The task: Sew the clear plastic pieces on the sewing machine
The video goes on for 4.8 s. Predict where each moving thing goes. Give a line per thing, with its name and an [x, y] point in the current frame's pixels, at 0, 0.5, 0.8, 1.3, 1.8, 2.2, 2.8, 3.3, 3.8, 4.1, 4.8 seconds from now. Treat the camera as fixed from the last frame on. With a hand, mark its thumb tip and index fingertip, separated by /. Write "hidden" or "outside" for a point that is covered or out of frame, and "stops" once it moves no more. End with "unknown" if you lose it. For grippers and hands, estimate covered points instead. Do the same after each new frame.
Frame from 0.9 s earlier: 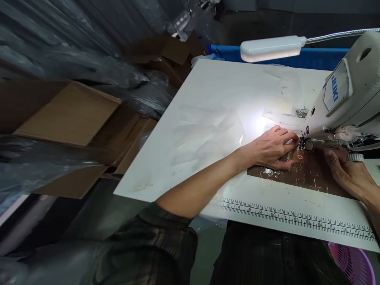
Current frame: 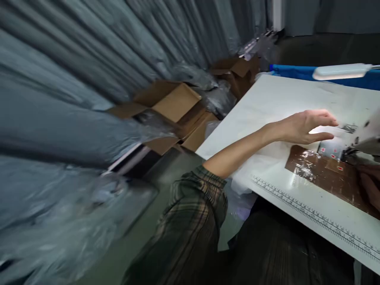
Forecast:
translucent plastic piece: [242, 185] [242, 185] [267, 183] [345, 182] [376, 204] [374, 220] [320, 207] [265, 158] [299, 169] [291, 189] [301, 204]
translucent plastic piece: [282, 150] [282, 150] [290, 150] [302, 150] [314, 166] [305, 161] [306, 161] [287, 135] [316, 141] [315, 143] [308, 155]
blue thread snips: outside outside outside outside outside outside outside outside outside outside [366, 192]
left hand: [328, 136]/[332, 132] [286, 105]/[291, 119] unknown
right hand: [358, 177]/[350, 172] [233, 211]/[220, 200] [253, 206]/[252, 206] [345, 201]/[345, 186] outside outside [373, 243]/[359, 238] outside outside outside [367, 196]/[354, 196]

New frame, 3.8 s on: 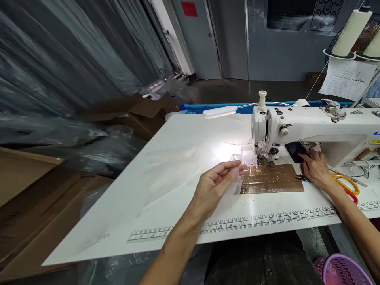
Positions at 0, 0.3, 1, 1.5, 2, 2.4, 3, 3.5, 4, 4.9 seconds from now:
translucent plastic piece: [235, 188] [235, 212] [251, 219] [251, 222] [249, 226] [269, 226] [260, 197] [251, 197] [248, 186] [248, 183]
translucent plastic piece: [229, 160] [230, 162] [233, 172] [230, 173] [229, 176] [247, 176] [216, 170] [218, 160] [199, 158] [199, 158]
blue thread snips: [302, 178] [301, 178] [263, 182] [246, 178] [279, 178] [300, 178] stops
left hand: [242, 168]/[241, 163] [241, 170]/[238, 160] [244, 186]/[245, 170] [244, 188]/[245, 169] [257, 195]/[257, 175] [243, 179]/[245, 171] [211, 158]/[212, 158] [225, 155]/[225, 159] [247, 175]/[252, 168] [235, 192]/[239, 193]
right hand: [303, 161]/[296, 155] [306, 171]/[296, 165] [266, 183]/[267, 187] [241, 180]/[245, 184] [276, 189]/[273, 179] [262, 215]/[262, 226] [288, 208]/[274, 215] [262, 208]/[258, 203] [256, 183]/[250, 180] [255, 173]/[258, 175]

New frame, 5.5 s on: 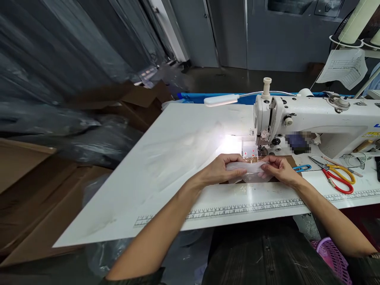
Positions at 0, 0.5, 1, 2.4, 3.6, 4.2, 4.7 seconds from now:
translucent plastic piece: [252, 172] [251, 173] [245, 172] [241, 171] [240, 171] [245, 173] [244, 171]
left hand: [249, 174]/[247, 172] [249, 168]/[240, 172] [245, 161]/[236, 159] unknown
right hand: [258, 166]/[257, 167] [258, 163]/[260, 173] [257, 168]/[256, 168] [249, 179]/[250, 180] [250, 180]/[248, 179] [260, 172]/[258, 168] [260, 172]/[258, 174]

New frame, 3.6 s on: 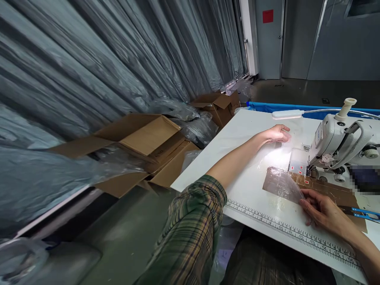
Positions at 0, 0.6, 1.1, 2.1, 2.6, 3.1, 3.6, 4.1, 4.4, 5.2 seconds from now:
translucent plastic piece: [286, 184] [289, 189] [288, 185] [291, 187] [294, 193] [290, 192] [289, 193] [294, 189] [294, 192] [294, 194]
left hand: [288, 141]/[290, 133] [284, 175]/[282, 173] [276, 161]/[280, 161] [297, 180]/[287, 177] [306, 199]/[301, 188] [299, 186]/[297, 177] [298, 188]/[299, 177] [298, 191]/[301, 179] stops
right hand: [296, 199]/[291, 195] [307, 195]/[304, 189] [307, 195]/[303, 195] [304, 197]/[298, 193] [312, 190]/[305, 189] [301, 189]/[302, 187] [299, 185]/[300, 191] [311, 184]/[312, 187] [296, 195]/[299, 187] [297, 193]/[297, 189]

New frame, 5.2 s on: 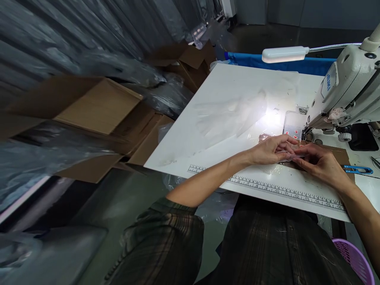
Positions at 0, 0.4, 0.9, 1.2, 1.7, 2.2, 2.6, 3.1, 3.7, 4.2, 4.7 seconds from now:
translucent plastic piece: [289, 160] [290, 157] [289, 156] [290, 153] [295, 158] [296, 161] [291, 160] [293, 162] [296, 170] [290, 169] [290, 156]
left hand: [294, 158]/[298, 146] [296, 160]/[298, 154] [295, 160]/[298, 149] [296, 160]/[298, 158] [296, 161]/[298, 161] [295, 169]/[296, 168] [290, 178]/[281, 173] [282, 165]/[277, 168] [302, 182]/[304, 165] [301, 177]/[303, 153] [292, 150]/[289, 145]
right hand: [293, 158]/[291, 155] [295, 154]/[297, 159] [295, 156]/[295, 158] [296, 154]/[300, 159] [315, 150]/[318, 155] [323, 159]/[330, 163] [314, 162]/[316, 164] [290, 179]/[293, 190] [322, 165]/[315, 177] [376, 146]/[370, 156] [305, 163]/[302, 150]

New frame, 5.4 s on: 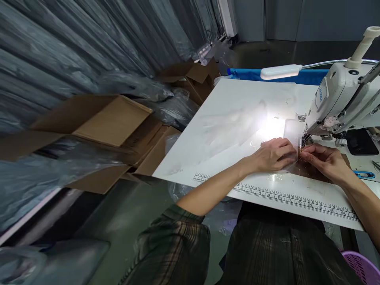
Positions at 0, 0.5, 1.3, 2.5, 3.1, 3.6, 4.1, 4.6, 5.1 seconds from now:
translucent plastic piece: [292, 160] [292, 162] [288, 167] [283, 157] [303, 165] [284, 201] [283, 160] stops
left hand: [294, 157]/[293, 152] [298, 158]/[298, 152] [294, 165]/[296, 167] [273, 142]/[273, 142] [306, 181]/[290, 171] [285, 198]/[269, 185] [272, 144]/[276, 141] [276, 105]/[276, 107] [275, 108]/[276, 98]
right hand: [301, 153]/[301, 157] [319, 180]/[316, 184] [336, 196]/[330, 204] [303, 159]/[296, 157] [303, 173]/[288, 159] [304, 197]/[289, 198] [300, 166]/[294, 166] [303, 162]/[295, 161] [303, 162]/[295, 163]

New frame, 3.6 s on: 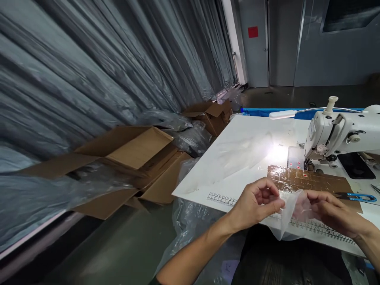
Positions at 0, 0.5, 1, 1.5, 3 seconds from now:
translucent plastic piece: [290, 212] [288, 180] [288, 182] [287, 182] [304, 195]
left hand: [290, 207]/[277, 199] [277, 165]/[281, 163] [279, 135]/[280, 136] [279, 137]/[279, 129] [298, 197]/[311, 190]
right hand: [305, 206]/[295, 212] [302, 183]/[298, 186] [306, 183]/[299, 184] [306, 182]/[299, 185] [307, 202]/[298, 197]

